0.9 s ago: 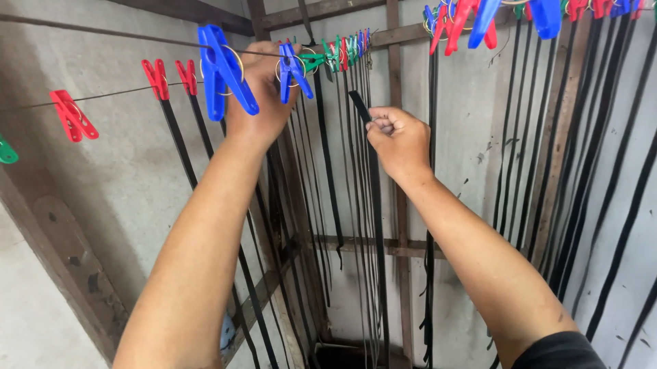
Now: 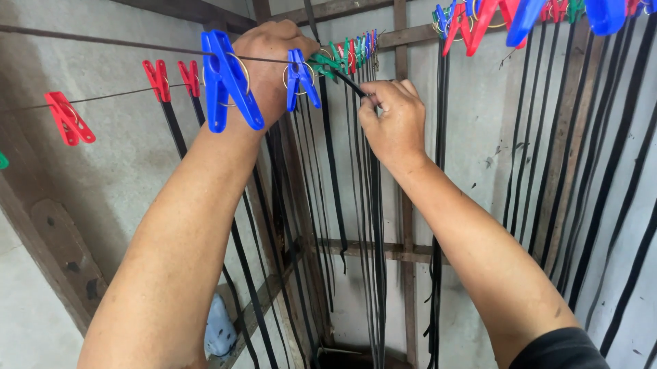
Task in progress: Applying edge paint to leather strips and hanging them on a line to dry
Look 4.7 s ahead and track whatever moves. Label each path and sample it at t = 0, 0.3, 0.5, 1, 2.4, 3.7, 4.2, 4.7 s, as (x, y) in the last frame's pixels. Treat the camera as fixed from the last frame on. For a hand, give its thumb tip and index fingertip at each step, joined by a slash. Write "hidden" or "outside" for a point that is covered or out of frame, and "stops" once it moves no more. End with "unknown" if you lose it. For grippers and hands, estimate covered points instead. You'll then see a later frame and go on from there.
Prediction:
black leather strip: (378, 220) (376, 220) (373, 221) (350, 220) (336, 211) (332, 199) (332, 199) hidden
green clothespin: (327, 65) (326, 67) (323, 68) (315, 61) (316, 62) (307, 51) hidden hidden
left hand: (305, 52)/(316, 48) (307, 55)/(318, 50) (310, 58)/(320, 46) (294, 47)/(301, 21) (312, 49)/(324, 45) unknown
right hand: (370, 101)/(361, 88) (364, 101)/(354, 89) (360, 104)/(349, 91) (338, 119)/(333, 96) (324, 136)/(321, 109) unknown

